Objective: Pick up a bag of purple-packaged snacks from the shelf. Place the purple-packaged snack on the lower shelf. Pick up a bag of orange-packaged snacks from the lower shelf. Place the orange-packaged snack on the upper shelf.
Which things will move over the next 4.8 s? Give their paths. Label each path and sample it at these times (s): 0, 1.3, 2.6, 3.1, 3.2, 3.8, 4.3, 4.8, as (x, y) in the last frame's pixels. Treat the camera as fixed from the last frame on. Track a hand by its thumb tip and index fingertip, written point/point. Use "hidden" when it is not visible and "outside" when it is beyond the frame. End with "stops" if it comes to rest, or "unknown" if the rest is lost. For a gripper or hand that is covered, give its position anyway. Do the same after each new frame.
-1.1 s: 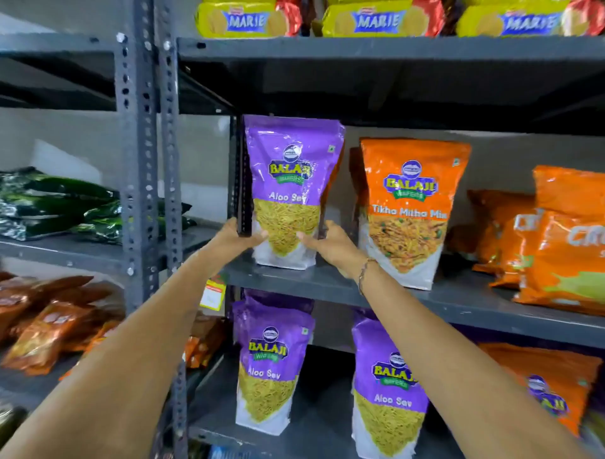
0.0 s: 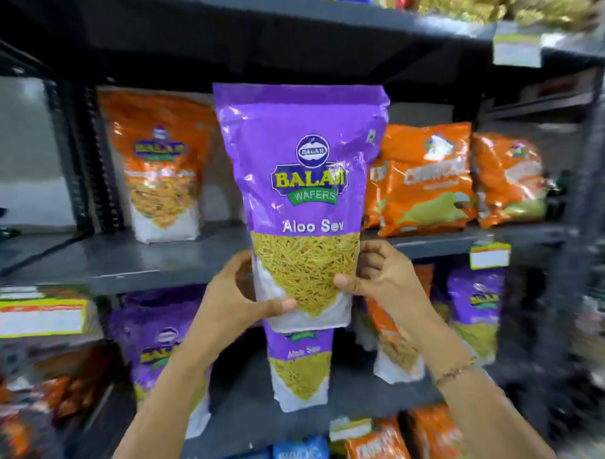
purple Balaji Aloo Sev bag: (303, 206) (374, 348) (363, 318) stops
orange Balaji Tikha Mitha Mix bag: (399, 326) (399, 326) (469, 333) (414, 280) (376, 250) (150, 140) (130, 164) (147, 168)
left hand: (296, 311)/(273, 261) (398, 385)/(358, 388) (462, 391)/(423, 355) (410, 376)/(388, 335) (377, 353)/(355, 313) (152, 225)/(121, 188) (125, 233)/(103, 204) (144, 231)/(128, 204)
right hand: (334, 287)/(351, 252) (426, 351)/(434, 336) (464, 391)/(484, 376) (427, 364)/(444, 327) (399, 342)/(415, 302) (166, 217)/(192, 183) (134, 225)/(170, 198) (150, 228)/(185, 208)

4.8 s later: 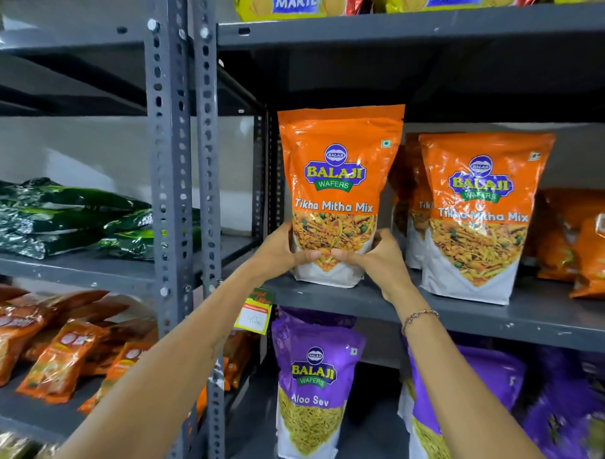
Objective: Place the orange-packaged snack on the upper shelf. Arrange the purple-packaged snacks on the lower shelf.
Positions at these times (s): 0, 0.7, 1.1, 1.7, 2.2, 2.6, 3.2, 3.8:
purple Balaji Aloo Sev bag: (558, 415) (558, 415) (558, 415) (558, 415) (558, 415) (558, 430) outside outside
left hand: (323, 254)/(309, 225) (324, 250)/(309, 229) (323, 250)/(307, 230) (407, 313)/(410, 316) outside outside outside outside
right hand: (331, 252)/(358, 236) (334, 246)/(359, 236) (335, 246)/(358, 234) (449, 346)/(449, 347) outside outside/(550, 450) outside outside

